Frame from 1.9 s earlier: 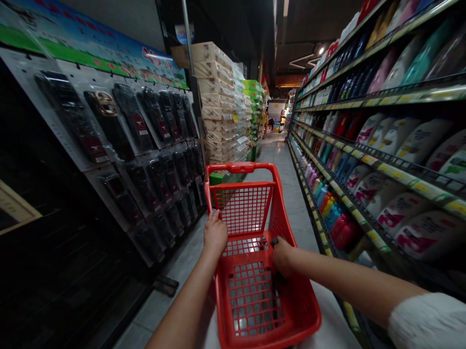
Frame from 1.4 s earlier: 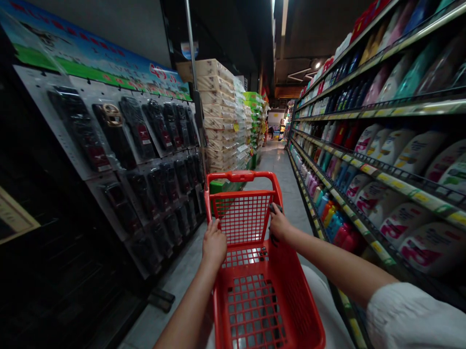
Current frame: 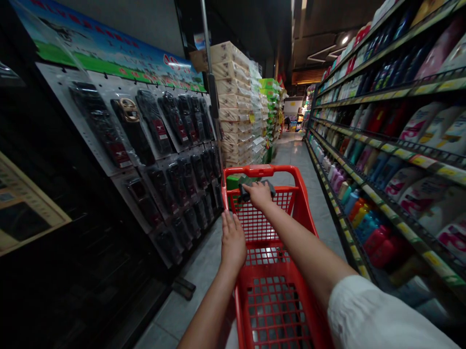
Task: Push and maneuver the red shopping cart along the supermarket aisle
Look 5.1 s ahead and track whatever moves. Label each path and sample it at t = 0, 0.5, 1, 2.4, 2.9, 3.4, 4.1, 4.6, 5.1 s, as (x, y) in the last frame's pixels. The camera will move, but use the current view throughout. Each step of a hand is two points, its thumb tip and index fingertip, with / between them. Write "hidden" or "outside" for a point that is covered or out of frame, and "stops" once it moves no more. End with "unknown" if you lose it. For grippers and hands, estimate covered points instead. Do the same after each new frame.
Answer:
small red shopping cart: (271, 256) (274, 257) (275, 254) (277, 262) (277, 264) (274, 260) (274, 260) (274, 258) (274, 256)
dark gray cleaning cloth: (253, 188) (281, 189) (296, 188) (304, 211) (303, 237) (295, 233) (280, 255) (258, 258) (253, 254)
right hand: (250, 192)/(244, 186) (281, 190)/(275, 183) (300, 193)/(291, 184) (301, 223)/(298, 223) (303, 257)/(295, 253) (282, 249)/(278, 237) (278, 259)/(272, 246) (260, 269)/(252, 253) (251, 267)/(244, 250)

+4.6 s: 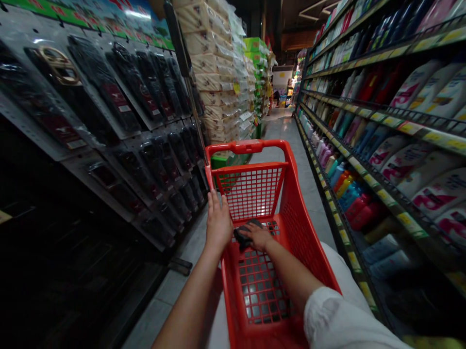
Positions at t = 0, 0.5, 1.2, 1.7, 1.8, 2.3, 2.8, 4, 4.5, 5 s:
small red shopping cart: (262, 235) (262, 233) (262, 239) (262, 237) (263, 236) (261, 236) (262, 236) (263, 239) (266, 237) (262, 224)
dark gray cleaning cloth: (248, 236) (243, 232) (257, 251) (250, 261) (252, 268) (236, 268) (226, 216) (235, 264) (247, 341) (246, 313)
left hand: (223, 216)/(225, 196) (224, 214)/(226, 196) (223, 216)/(227, 196) (224, 214)/(226, 197) (224, 213)/(227, 195) (221, 210)/(212, 193) (217, 207)/(212, 196) (213, 207)/(216, 197) (224, 206)/(219, 193) (226, 217)/(218, 199)
right hand: (249, 245)/(241, 231) (241, 244)/(234, 229) (263, 271)/(248, 246) (256, 280)/(239, 264) (256, 289)/(237, 274) (231, 268)/(228, 263) (220, 219)/(218, 214) (236, 262)/(220, 255) (267, 329)/outside (255, 307)/(233, 327)

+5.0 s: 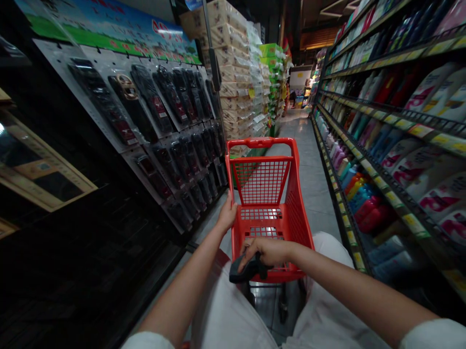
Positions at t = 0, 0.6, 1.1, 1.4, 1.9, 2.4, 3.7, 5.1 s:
small red shopping cart: (267, 211) (264, 207) (266, 208) (274, 213) (279, 217) stops
dark gray cleaning cloth: (248, 269) (255, 258) (250, 260) (243, 240) (235, 220) (219, 245) (232, 275) (240, 265)
left hand: (236, 203)/(230, 189) (235, 205)/(230, 191) (234, 199)/(236, 187) (240, 198)/(242, 188) (242, 196)/(247, 196) (236, 199)/(242, 200) (235, 201)/(237, 207) (236, 203)/(243, 197)
right hand: (255, 266)/(237, 275) (266, 256)/(255, 266) (259, 257)/(248, 267) unknown

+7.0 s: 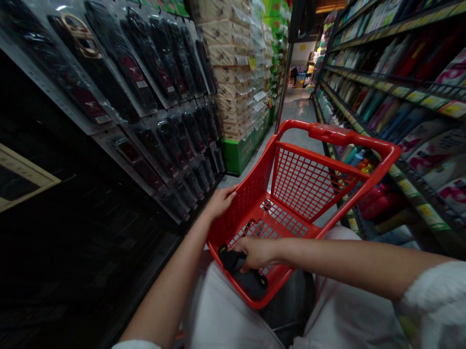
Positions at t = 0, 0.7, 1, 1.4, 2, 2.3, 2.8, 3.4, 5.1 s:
small red shopping cart: (285, 211) (285, 209) (278, 208) (271, 207) (271, 201) (272, 200) (275, 200) (278, 205) (275, 216)
dark gray cleaning cloth: (243, 271) (281, 271) (279, 273) (289, 276) (302, 223) (297, 235) (301, 156) (300, 171) (301, 257)
left hand: (237, 193)/(242, 185) (237, 194)/(242, 184) (232, 196)/(237, 184) (228, 198)/(231, 185) (237, 208)/(230, 189) (234, 203)/(231, 188) (238, 202)/(237, 187) (244, 210)/(243, 194) (244, 221)/(242, 204)
right hand: (244, 275)/(240, 270) (290, 261)/(290, 277) (293, 261)/(286, 272) (301, 269)/(289, 278) (309, 230)/(306, 232) (312, 248)/(305, 247) (295, 175)/(296, 176) (295, 187)/(291, 187) (292, 267)/(290, 263)

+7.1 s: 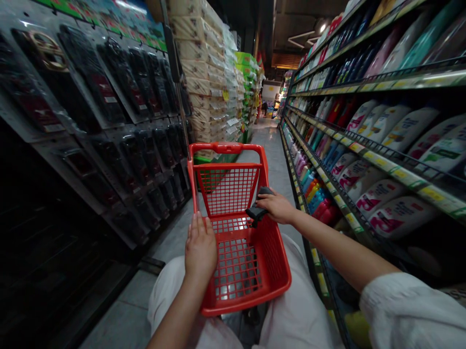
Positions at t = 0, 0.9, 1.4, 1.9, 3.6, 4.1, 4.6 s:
dark gray cleaning cloth: (259, 207) (258, 215) (241, 231) (242, 228) hidden (258, 275) (262, 270)
right hand: (267, 213)/(256, 210) (258, 222)/(258, 226) (233, 232)/(232, 222) (240, 233)/(238, 220) unknown

